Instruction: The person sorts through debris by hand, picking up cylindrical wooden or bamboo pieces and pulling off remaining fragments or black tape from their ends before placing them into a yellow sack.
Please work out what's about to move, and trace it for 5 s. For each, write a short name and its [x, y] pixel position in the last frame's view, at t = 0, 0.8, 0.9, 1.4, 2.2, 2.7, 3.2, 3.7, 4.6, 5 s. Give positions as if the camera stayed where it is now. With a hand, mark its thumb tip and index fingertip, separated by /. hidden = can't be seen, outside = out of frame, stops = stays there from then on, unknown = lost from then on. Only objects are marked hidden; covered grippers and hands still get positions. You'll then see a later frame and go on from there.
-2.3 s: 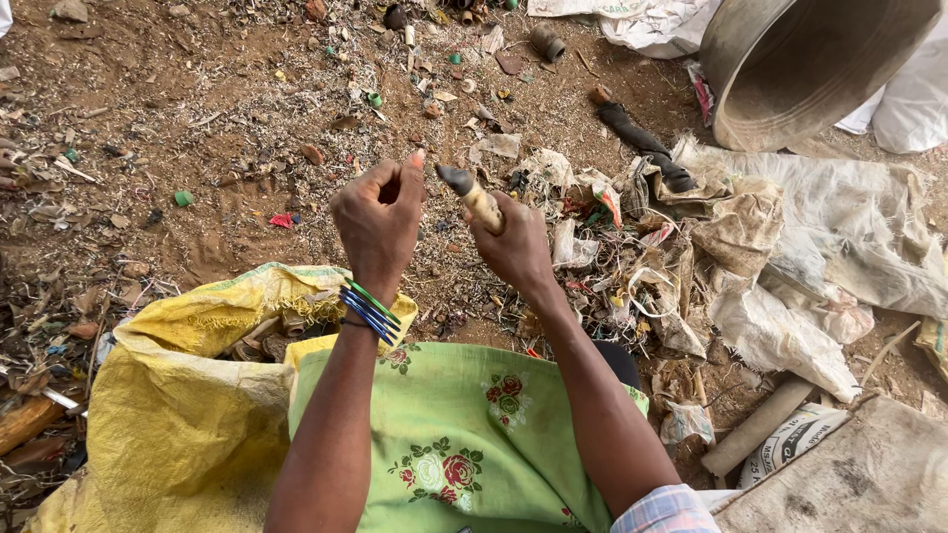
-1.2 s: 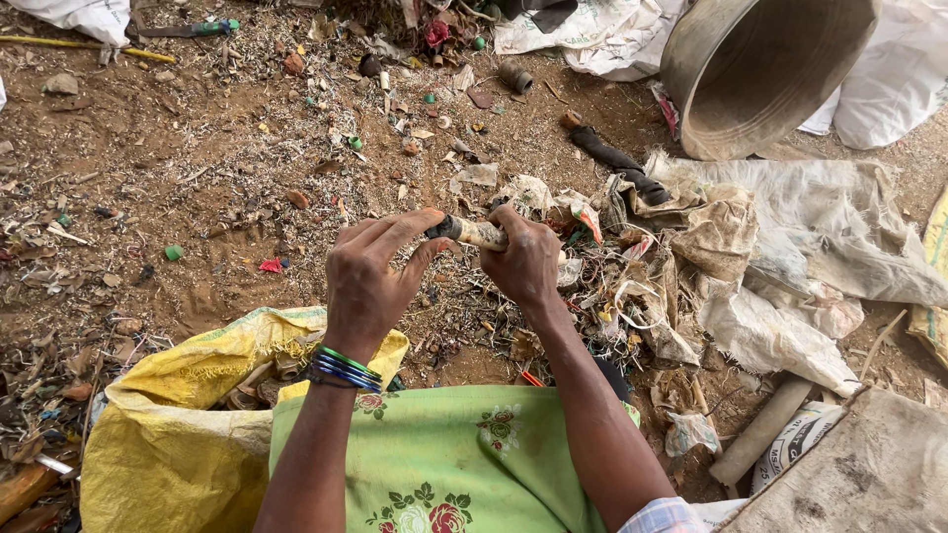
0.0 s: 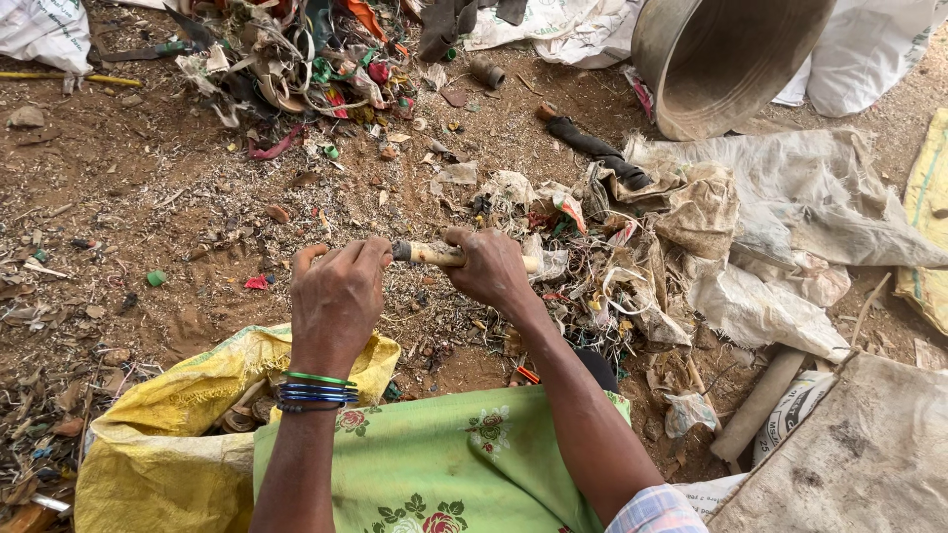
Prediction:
cream stick with red stripe and black tip: [462, 258] [463, 252] [463, 254] [448, 231] [439, 258] [425, 254] [418, 262] [429, 241] [452, 238] [576, 151]
left hand: [384, 257]/[382, 246] [378, 239]/[375, 233] [367, 232]/[370, 231] [377, 225]/[381, 216] [373, 235]/[372, 230] [356, 223]/[357, 217] [330, 216]/[342, 213] [359, 223]/[372, 211] [373, 267]/[379, 280] [392, 280]/[400, 296]
right hand: [443, 256]/[447, 247] [443, 245]/[457, 245] [442, 246]/[455, 245] [442, 241]/[456, 240] [425, 264]/[432, 246] [414, 261]/[418, 243] [426, 248]/[410, 236] [425, 239]/[420, 225] [445, 210]/[460, 211] [551, 170]/[552, 167]

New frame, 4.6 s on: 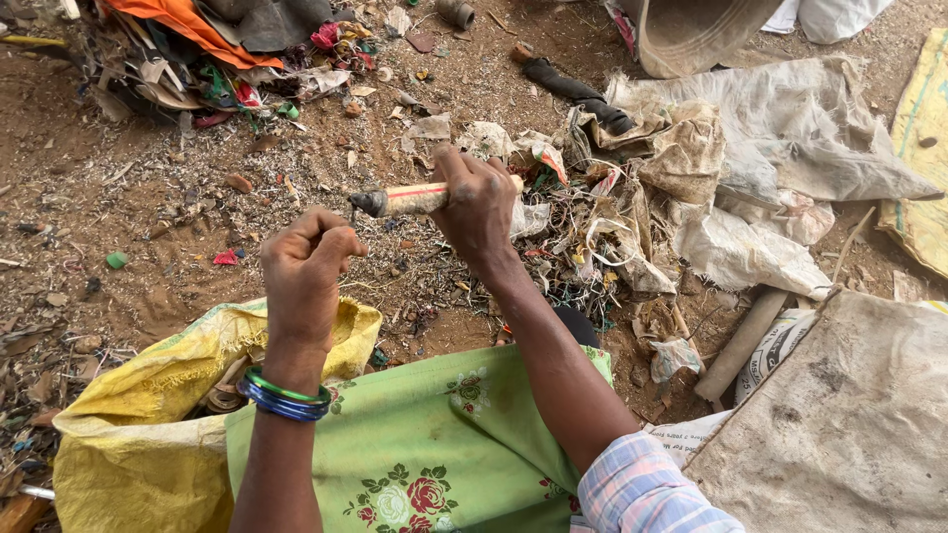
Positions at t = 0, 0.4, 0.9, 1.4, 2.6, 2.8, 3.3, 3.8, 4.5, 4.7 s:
cream stick with red stripe and black tip: [436, 197] [565, 96] [471, 197] [442, 244] [415, 243] [405, 237] [426, 221] [391, 213] [388, 210] [369, 221]
left hand: [349, 230]/[357, 245] [369, 244]/[379, 261] [331, 198]/[317, 168] [410, 240]/[402, 188] [334, 188]/[380, 196] [329, 191]/[372, 199] [383, 216]/[385, 190] [296, 190]/[306, 180] [274, 190]/[319, 177] [259, 192]/[297, 188]
right hand: [425, 166]/[442, 167] [538, 118]/[540, 115] [429, 222]/[431, 233] [430, 295]/[432, 298] [395, 274]/[403, 252] [388, 268]/[388, 234] [433, 223]/[430, 210] [435, 224]/[436, 219] [427, 219]/[432, 216] [401, 245]/[416, 242]

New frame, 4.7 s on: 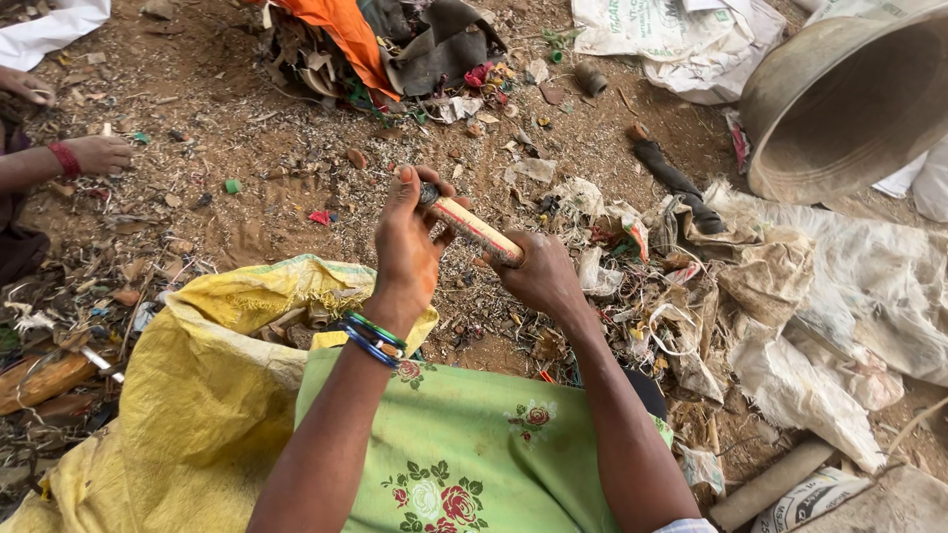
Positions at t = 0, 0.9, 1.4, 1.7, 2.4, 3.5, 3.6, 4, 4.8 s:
cream stick with red stripe and black tip: [476, 228] [473, 225] [470, 228] [482, 220] [483, 224] hidden hidden [675, 251] [566, 164]
left hand: [409, 174]/[436, 180] [404, 175]/[434, 149] [437, 184]/[444, 142] [442, 189]/[429, 145] [445, 187]/[429, 160] [662, 383]/[631, 390] [631, 377]/[606, 386] [604, 320]/[584, 337] [574, 226]/[566, 223]
right hand: [487, 258]/[499, 260] [485, 256]/[494, 254] [467, 270]/[477, 282] [476, 269]/[487, 272] [480, 272]/[482, 278] unknown

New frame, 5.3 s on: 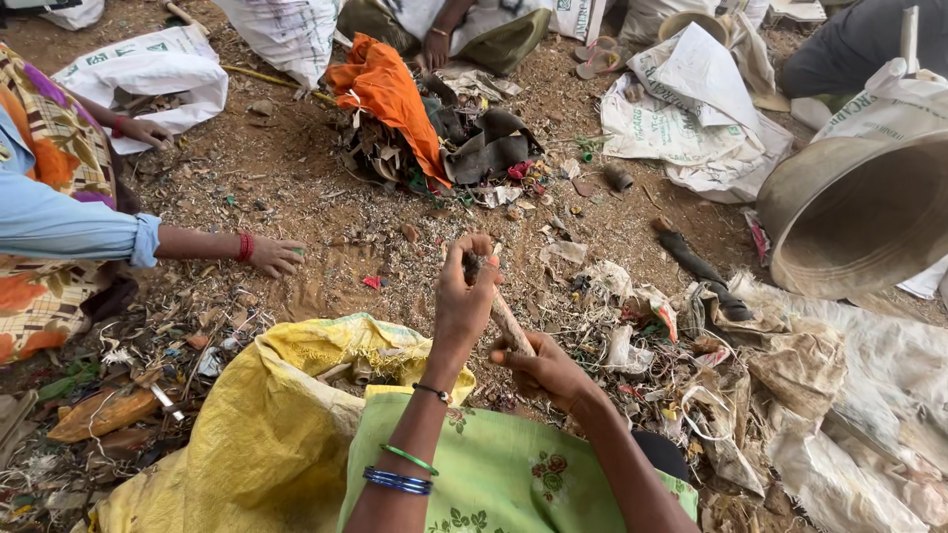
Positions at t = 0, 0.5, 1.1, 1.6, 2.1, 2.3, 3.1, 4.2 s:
cream stick with red stripe and black tip: [501, 314] [500, 310] [511, 298] [496, 318] [496, 323] [498, 320] [531, 294] [526, 279]
left hand: [491, 260]/[485, 243] [490, 256]/[485, 241] [484, 251]/[492, 244] [470, 246]/[495, 256] [479, 247]/[503, 261] [480, 246]/[508, 274] [517, 258]/[534, 243] [506, 247]/[527, 248]
right hand: [495, 356]/[493, 358] [496, 356]/[490, 358] [500, 345]/[504, 354] [482, 364]/[500, 369] [477, 379]/[483, 379] [482, 374]/[483, 366] [546, 304]/[516, 340] [517, 314]/[512, 318]

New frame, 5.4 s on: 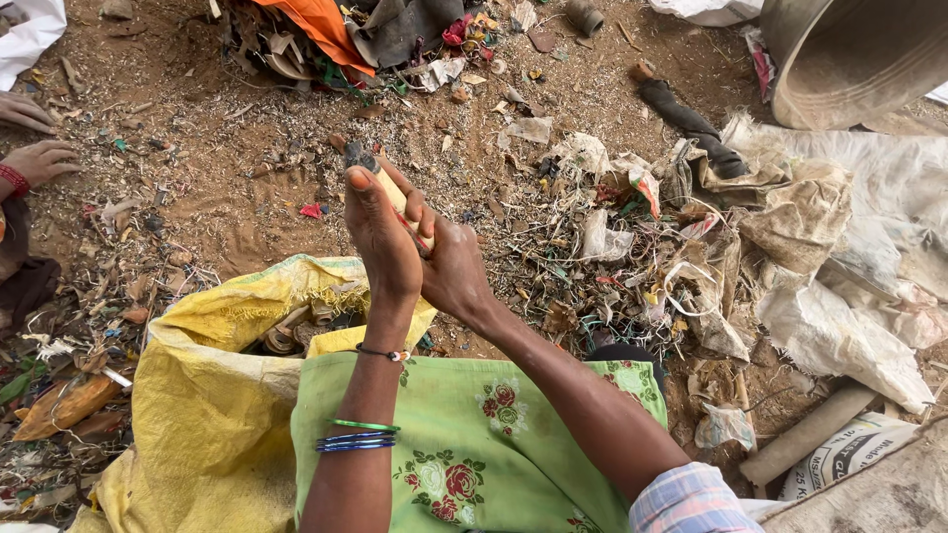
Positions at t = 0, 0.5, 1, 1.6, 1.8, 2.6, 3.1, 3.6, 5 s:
cream stick with red stripe and black tip: [409, 212] [404, 215] [391, 232] [436, 225] [436, 231] [486, 224] [533, 226] [524, 244] [531, 230]
left hand: [351, 182]/[400, 187] [340, 184]/[398, 197] [314, 204]/[385, 214] [384, 192]/[374, 171] [385, 188]/[384, 169] [435, 212]/[445, 193] [465, 235]/[471, 221] [516, 276]/[505, 261] [516, 269]/[512, 254]
right hand: [404, 248]/[414, 240] [402, 245]/[414, 241] [409, 260]/[421, 243] [437, 261]/[448, 247] [426, 265]/[445, 258] [481, 221]/[482, 210] [516, 214]/[515, 209] [516, 244]/[504, 219] [529, 222]/[512, 208]

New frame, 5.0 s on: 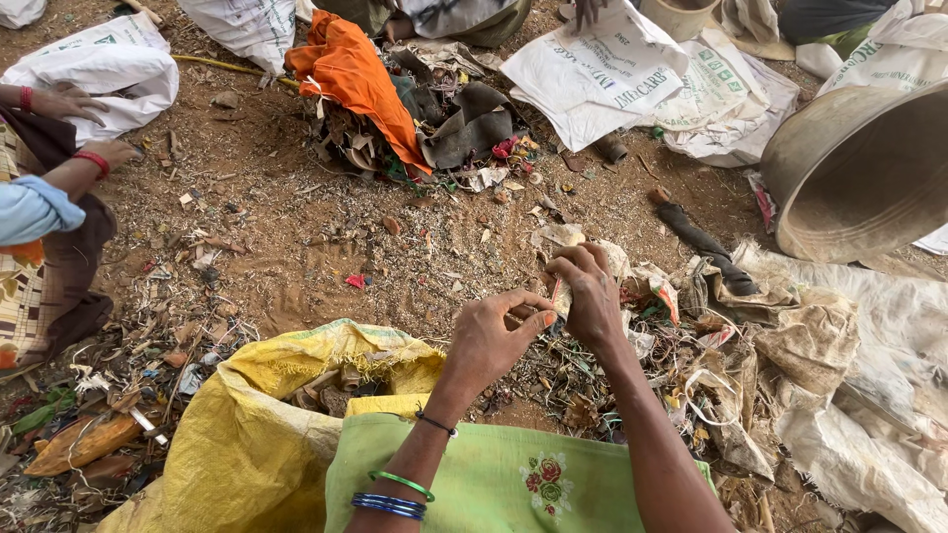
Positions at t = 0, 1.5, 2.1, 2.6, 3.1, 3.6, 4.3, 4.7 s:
cream stick with red stripe and black tip: [563, 293] [540, 292] [546, 289] [546, 296] [525, 302] [506, 313] [538, 296] [533, 298]
left hand: [551, 320]/[547, 309] [494, 262]/[503, 256] [495, 261]/[492, 253] [493, 266]/[489, 250] [476, 264]/[472, 255] [464, 274]/[456, 268] [467, 296]/[464, 284] [464, 302]/[457, 300]
right hand: [558, 289]/[545, 274] [519, 276]/[515, 265] [510, 267]/[510, 267] [507, 267]/[509, 271] [483, 285]/[490, 273] [482, 295]/[486, 294] [487, 300]/[495, 279] [487, 308]/[488, 286]

